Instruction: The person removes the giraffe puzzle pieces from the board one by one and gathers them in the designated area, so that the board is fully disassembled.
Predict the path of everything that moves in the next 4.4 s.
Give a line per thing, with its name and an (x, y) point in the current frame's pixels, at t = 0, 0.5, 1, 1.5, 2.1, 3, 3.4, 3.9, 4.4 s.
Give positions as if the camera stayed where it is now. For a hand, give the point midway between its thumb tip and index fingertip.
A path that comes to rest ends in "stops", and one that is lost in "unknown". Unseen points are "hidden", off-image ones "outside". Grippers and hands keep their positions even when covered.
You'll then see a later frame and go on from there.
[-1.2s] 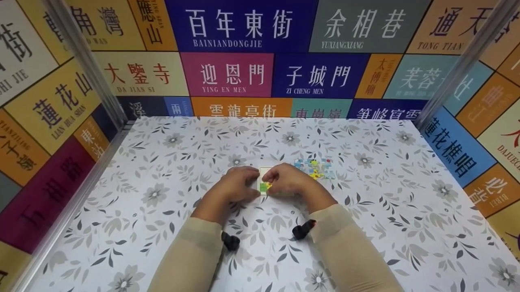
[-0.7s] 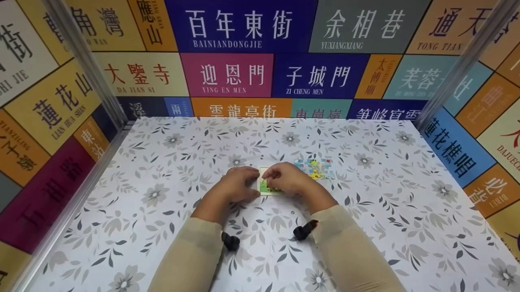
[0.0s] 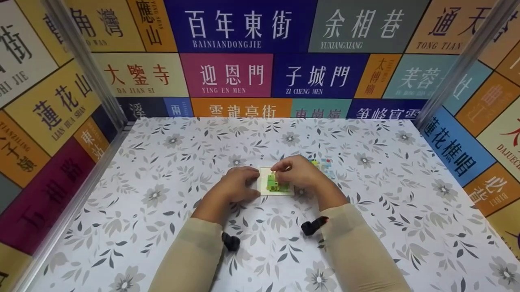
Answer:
green corner puzzle piece: (272, 180) (299, 179) (302, 184) stops
yellow and green puzzle piece: (273, 188) (273, 188) (273, 188) (273, 188) (273, 188) (273, 188) (272, 187) (282, 179) (312, 180)
right hand: (280, 170) (307, 168) (309, 172) (307, 169) (280, 171) (280, 184) (280, 182) (291, 170) (319, 168)

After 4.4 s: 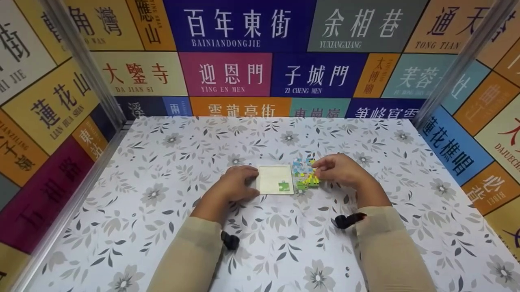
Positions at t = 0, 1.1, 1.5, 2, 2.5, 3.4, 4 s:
light green puzzle piece: (284, 187) (284, 187) (284, 187) (284, 186) (284, 186) (304, 176) (327, 182)
right hand: (318, 167) (303, 168) (290, 170) (289, 181) (289, 183) (311, 170) (335, 176)

